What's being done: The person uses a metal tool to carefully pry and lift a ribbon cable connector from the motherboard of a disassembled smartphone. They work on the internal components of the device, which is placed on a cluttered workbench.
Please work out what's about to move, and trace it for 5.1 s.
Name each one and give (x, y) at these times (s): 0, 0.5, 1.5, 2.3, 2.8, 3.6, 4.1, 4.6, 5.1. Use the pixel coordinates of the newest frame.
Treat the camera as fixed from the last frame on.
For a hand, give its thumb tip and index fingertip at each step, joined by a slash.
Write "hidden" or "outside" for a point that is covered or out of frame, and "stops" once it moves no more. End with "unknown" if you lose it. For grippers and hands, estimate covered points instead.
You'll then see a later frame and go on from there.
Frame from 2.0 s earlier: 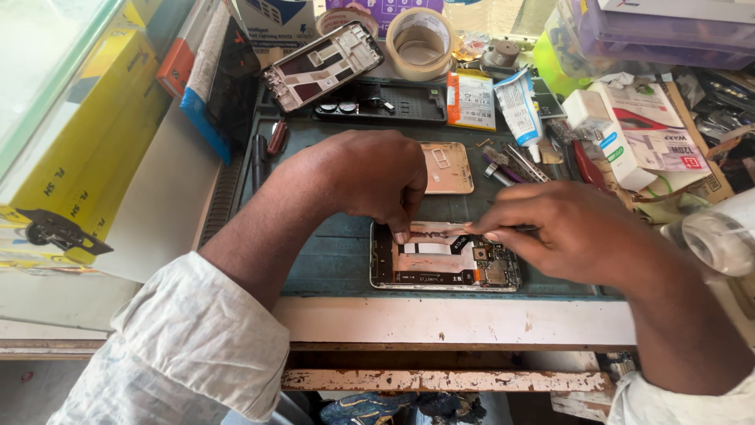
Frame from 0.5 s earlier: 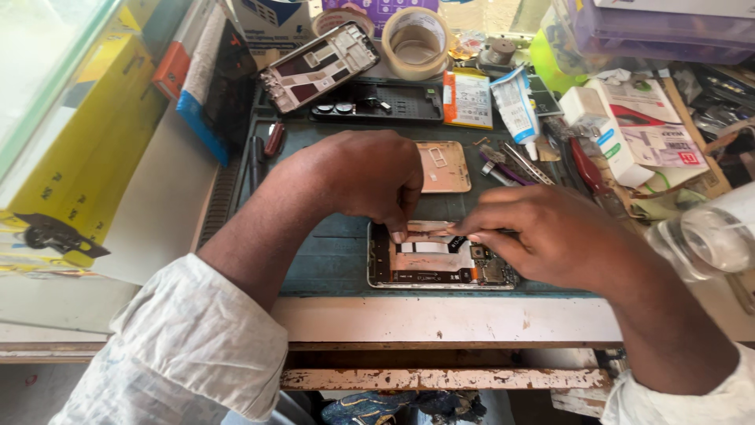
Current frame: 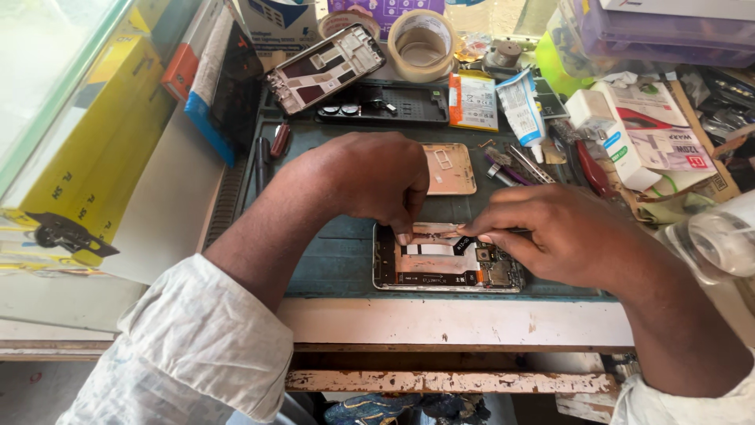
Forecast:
thin metal blade tool: (465, 234) (453, 233) (459, 235) (439, 239) (449, 235) (453, 236) (442, 236) (452, 237) (443, 237)
right hand: (487, 240)/(470, 232) (481, 245)/(464, 234) (477, 243)/(463, 234) (465, 247)/(456, 242) stops

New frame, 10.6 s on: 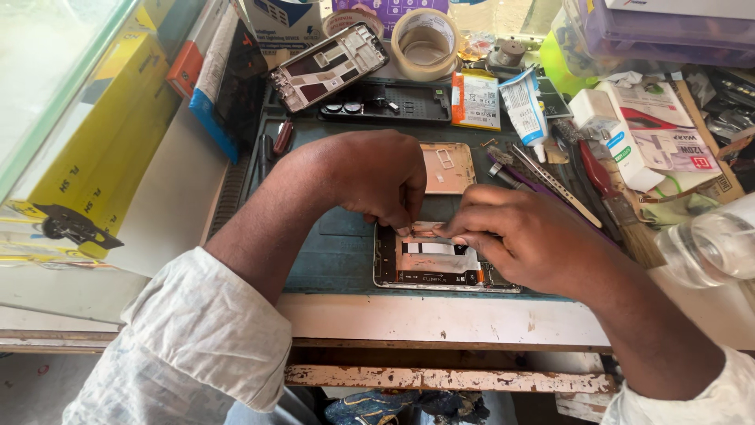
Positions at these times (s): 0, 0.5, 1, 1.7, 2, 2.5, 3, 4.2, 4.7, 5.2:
thin metal blade tool: (441, 235) (444, 234) (450, 236) (440, 236) (441, 235) (468, 229) (483, 222) (479, 183) (495, 174) (479, 192)
left hand: (401, 235)/(402, 225) (401, 233)/(402, 223) (399, 232)/(399, 225) (401, 235)/(402, 224) (401, 235)/(402, 224) (400, 229)/(406, 223) (400, 236)/(405, 227) (446, 188)/(439, 187) (434, 176)/(417, 181) (452, 198)/(428, 190)
right hand: (462, 244)/(455, 237) (465, 243)/(452, 236) (465, 242)/(455, 238) (465, 244)/(456, 237) (466, 244)/(455, 237) (489, 239)/(476, 231) (500, 234)/(487, 217) (490, 195)/(485, 178) (496, 190)/(491, 171) (482, 206)/(480, 187)

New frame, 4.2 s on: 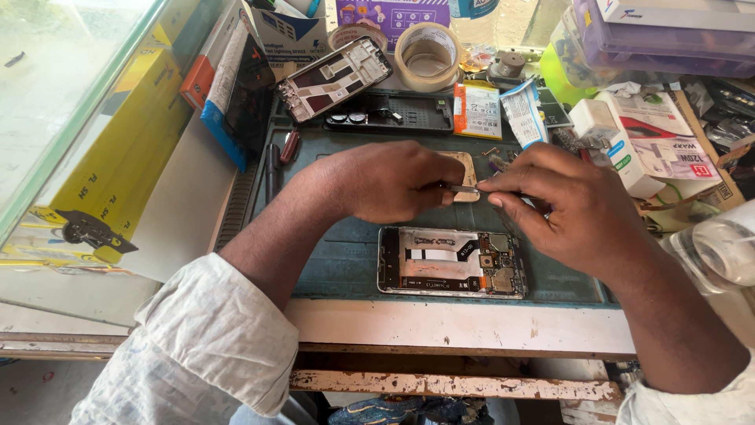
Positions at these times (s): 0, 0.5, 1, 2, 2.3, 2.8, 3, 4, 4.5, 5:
thin metal blade tool: (483, 192) (497, 184) (482, 201) (490, 223) (480, 242) stops
left hand: (450, 197)/(443, 197) (438, 186)/(422, 191) (456, 208)/(432, 200) (426, 229)/(408, 211) (409, 248)/(405, 226) (407, 248)/(409, 224) stops
right hand: (493, 204)/(488, 188) (499, 200)/(494, 181) (486, 215)/(483, 196) (507, 237)/(489, 220) (505, 253)/(483, 238) (494, 254)/(481, 242) stops

